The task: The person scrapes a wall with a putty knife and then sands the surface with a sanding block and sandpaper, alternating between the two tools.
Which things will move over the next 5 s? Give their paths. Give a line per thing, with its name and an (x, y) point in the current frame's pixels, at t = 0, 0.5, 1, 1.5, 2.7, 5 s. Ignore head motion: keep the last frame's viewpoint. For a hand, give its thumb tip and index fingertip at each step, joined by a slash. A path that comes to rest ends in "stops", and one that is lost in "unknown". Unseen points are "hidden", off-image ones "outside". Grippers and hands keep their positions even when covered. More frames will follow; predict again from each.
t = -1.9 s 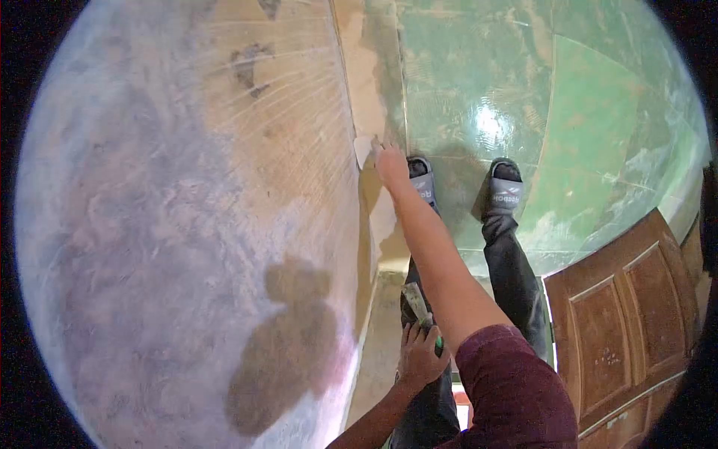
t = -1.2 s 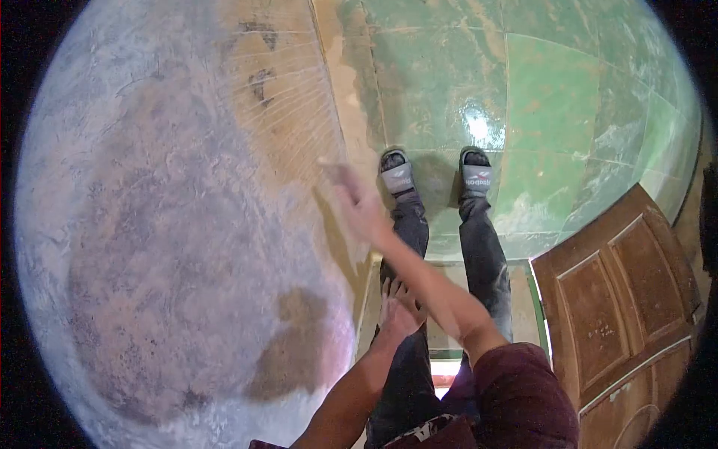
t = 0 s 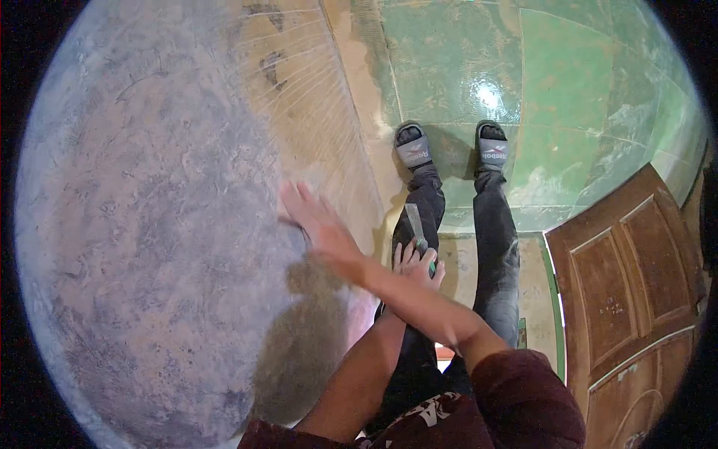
folded piece of sandpaper: (289, 209) (274, 154) (287, 184) (303, 213) (280, 172) (267, 191)
left hand: (441, 264)/(432, 251) (440, 265)/(432, 252) (440, 269)/(432, 255) (441, 271)/(434, 255) (440, 262)/(431, 254) (446, 276)/(441, 268)
right hand: (301, 218)/(282, 186) (290, 189)/(276, 145) (311, 206)/(286, 168) (315, 228)/(296, 198) (299, 205)/(283, 162) (257, 218)/(256, 181)

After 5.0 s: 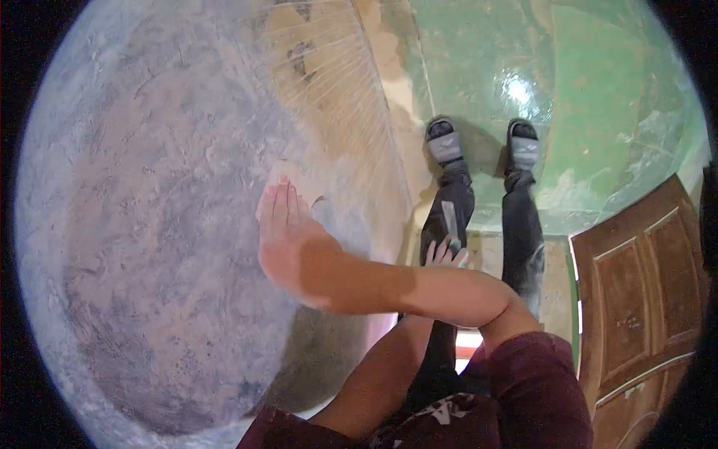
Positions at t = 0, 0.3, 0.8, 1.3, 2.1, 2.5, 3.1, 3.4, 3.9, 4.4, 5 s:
folded piece of sandpaper: (295, 184) (297, 183) (304, 187) (325, 131) (301, 121) (291, 229) (344, 181) (347, 180) (335, 197) (346, 169) (352, 163)
green-handled putty knife: (452, 231) (451, 232) (452, 231) (448, 214) (447, 216) (449, 240) (448, 243) (448, 243) (449, 241) (447, 234) (444, 229)
left hand: (472, 278)/(468, 269) (468, 268)/(463, 254) (471, 268)/(465, 256) (471, 266)/(465, 253) (464, 289)/(460, 276) (468, 267)/(462, 261) (468, 271)/(462, 266) (468, 271)/(461, 265) (466, 272)/(462, 255) (466, 267)/(460, 254) (464, 266)/(457, 255)
right hand: (284, 211)/(283, 174) (288, 213)/(284, 173) (291, 210)/(294, 171) (304, 190)/(307, 156) (280, 165)/(285, 123) (299, 260)/(284, 225) (340, 208)/(332, 175) (342, 204)/(336, 183) (335, 203)/(333, 187) (341, 186)/(346, 164) (343, 188)/(340, 168)

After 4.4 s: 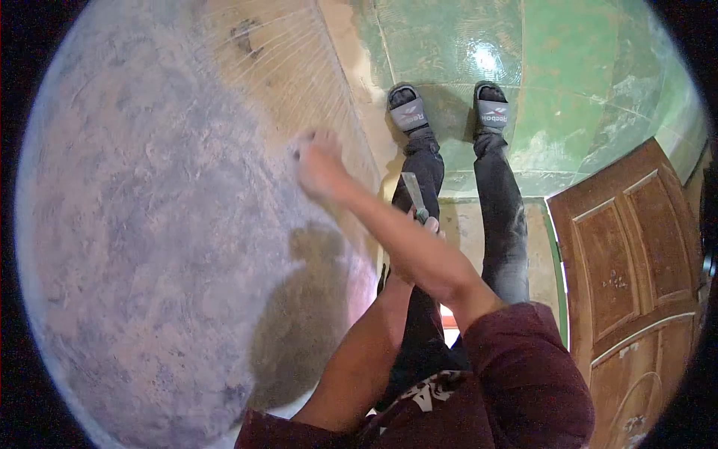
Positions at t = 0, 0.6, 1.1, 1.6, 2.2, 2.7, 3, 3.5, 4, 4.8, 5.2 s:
folded piece of sandpaper: (303, 146) (308, 138) (293, 175) (304, 151) (311, 157) (330, 171) (309, 192) (321, 208) (316, 202) (306, 190) (314, 173)
right hand: (299, 164)/(303, 141) (301, 166)/(297, 145) (294, 177)/(293, 158) (300, 173)/(297, 162) (309, 176)/(307, 147) (305, 215)/(301, 177) (303, 209)/(310, 181) (315, 236)/(315, 211) (338, 238)/(336, 230) (311, 204)/(300, 174) (313, 206)/(307, 166)

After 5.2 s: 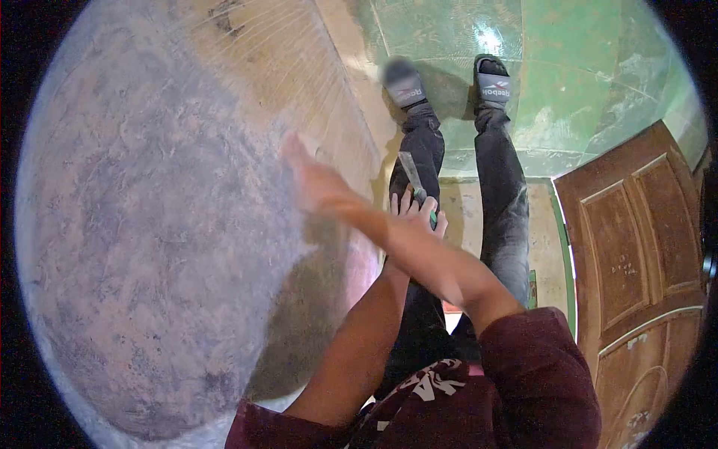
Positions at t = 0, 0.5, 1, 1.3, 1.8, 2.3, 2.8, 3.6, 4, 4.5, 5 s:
folded piece of sandpaper: (300, 148) (299, 172) (309, 141) (335, 103) (445, 244) (407, 254) (366, 264) (360, 260) (352, 250) (353, 264) (344, 226)
green-handled putty knife: (416, 185) (416, 184) (419, 179) (409, 157) (405, 189) (349, 189) (308, 179) (301, 173) (304, 166) (300, 175) (301, 150)
left hand: (440, 213)/(432, 207) (442, 212)/(433, 206) (443, 211)/(434, 203) (443, 215)/(439, 194) (420, 220)/(391, 194) (326, 202)/(342, 188) (299, 160)/(335, 165) (307, 167)/(328, 169) (303, 164)/(323, 167) (305, 164)/(323, 168) (304, 154)/(324, 159)
right hand: (300, 183)/(293, 142) (292, 209)/(289, 154) (298, 163)/(298, 135) (345, 92)/(342, 82) (418, 201)/(420, 175) (359, 207)/(354, 181) (324, 206)/(315, 183) (322, 198)/(315, 193) (319, 197)/(313, 195) (315, 198)/(308, 198) (312, 180)/(312, 185)

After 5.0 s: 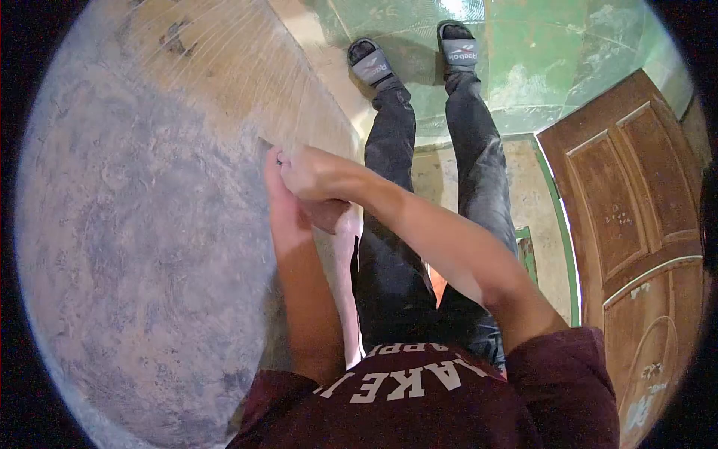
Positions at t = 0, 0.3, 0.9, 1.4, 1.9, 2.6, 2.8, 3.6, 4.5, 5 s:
folded piece of sandpaper: (325, 214) (331, 211) (322, 212) (335, 227) (339, 223) (341, 222) (348, 239) (337, 215) (340, 216) (341, 201)
green-handled putty knife: (273, 150) (274, 150) (275, 147) (269, 156) (270, 156) (275, 157) (275, 170) (282, 153) (286, 160) (290, 151)
left hand: (276, 154)/(296, 154) (277, 152)/(291, 151) (275, 157)/(297, 156) (276, 156)/(296, 154) (275, 150)/(300, 147) (280, 155)/(301, 156) (277, 165)/(296, 162) (287, 159)/(303, 163) (291, 157)/(307, 153) (293, 150)/(310, 147)
right hand: (286, 177)/(288, 181) (295, 178)/(293, 183) (292, 184)/(289, 186) (295, 190)/(294, 188) (292, 165)/(298, 171) (298, 201)/(304, 200) (295, 204)/(303, 205) (303, 186)/(304, 190) (311, 196)/(313, 194) (319, 184)/(322, 182)

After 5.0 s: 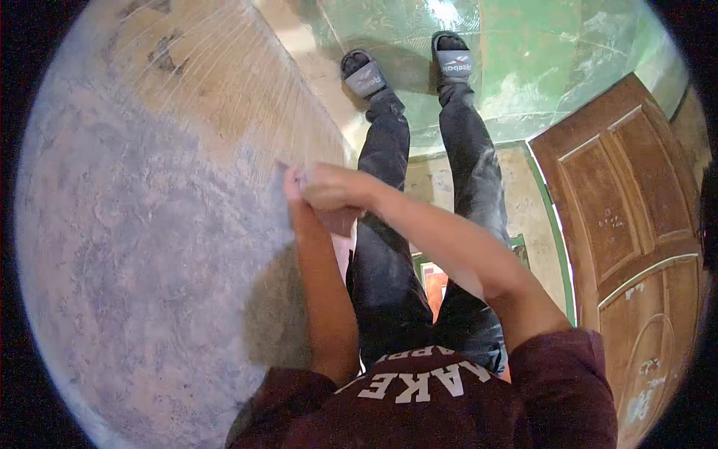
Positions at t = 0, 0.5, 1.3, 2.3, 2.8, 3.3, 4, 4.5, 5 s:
folded piece of sandpaper: (339, 220) (336, 229) (345, 243) (484, 159) (383, 166) (277, 189) (264, 198) (263, 170) (265, 185)
green-handled putty knife: (286, 169) (281, 167) (272, 179) (365, 179) (399, 210) (399, 204) (402, 218) (407, 213) (408, 214)
left hand: (289, 169)/(306, 166) (280, 185)/(295, 180) (286, 165)/(305, 158) (359, 171)/(375, 169) (407, 229)/(406, 217) (415, 220)/(407, 199) (408, 223)/(405, 200) (413, 224)/(407, 198) (414, 218)/(408, 196)
right hand: (316, 203)/(319, 201) (303, 224)/(304, 218) (304, 200)/(305, 200) (480, 123)/(476, 134) (370, 172)/(364, 149) (274, 198)/(271, 188) (272, 205)/(258, 176) (271, 193)/(261, 168) (269, 196)/(260, 172)

